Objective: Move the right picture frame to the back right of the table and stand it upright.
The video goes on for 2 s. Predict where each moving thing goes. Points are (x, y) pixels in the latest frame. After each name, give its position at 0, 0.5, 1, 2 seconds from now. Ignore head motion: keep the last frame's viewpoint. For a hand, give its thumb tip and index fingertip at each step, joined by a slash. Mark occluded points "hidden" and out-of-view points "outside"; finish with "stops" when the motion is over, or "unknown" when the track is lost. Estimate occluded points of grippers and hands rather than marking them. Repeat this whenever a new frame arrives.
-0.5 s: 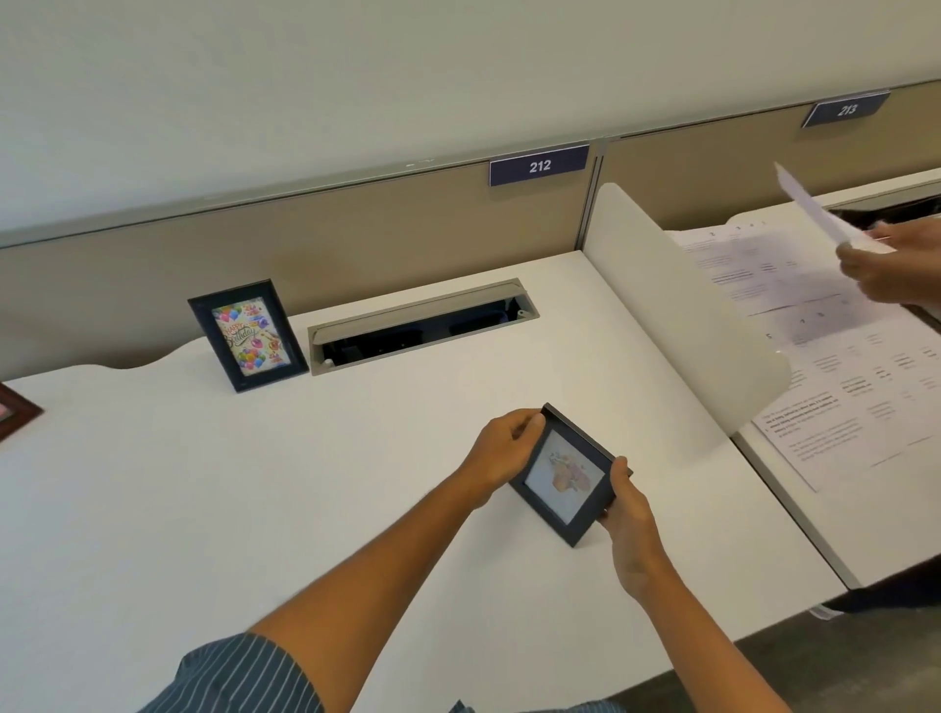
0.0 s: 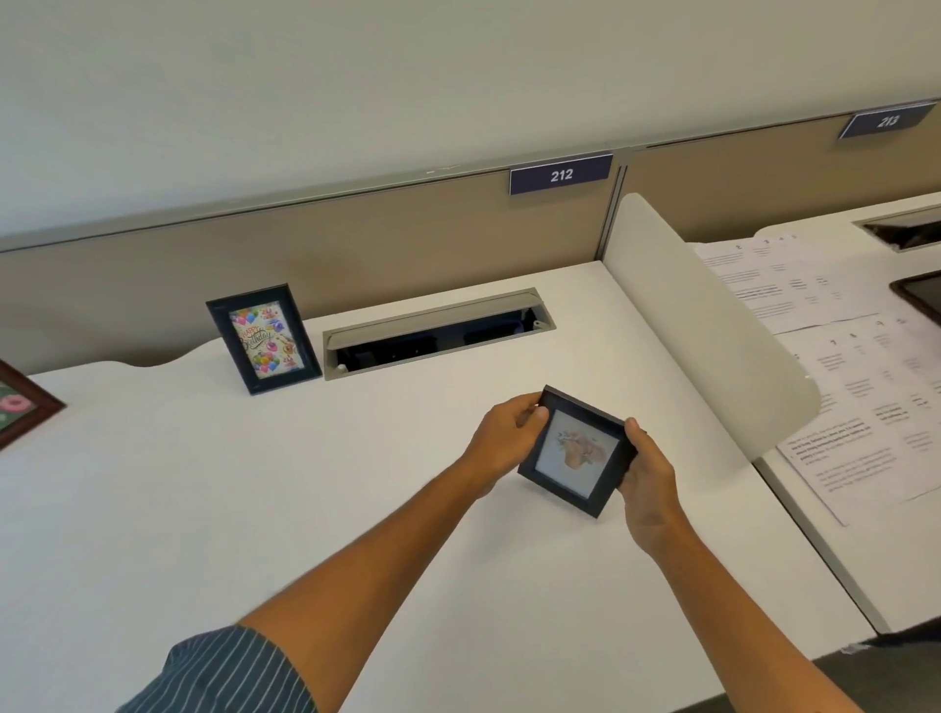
black picture frame with flower pot print: (578, 451) (599, 360) (596, 284) (596, 276)
left hand: (544, 407)/(548, 394) (550, 363)/(562, 325) (559, 296)/(565, 262) (569, 286)/(559, 256)
right hand: (623, 421)/(596, 430) (635, 323)/(619, 336) (625, 247)/(615, 257) (621, 236)/(615, 253)

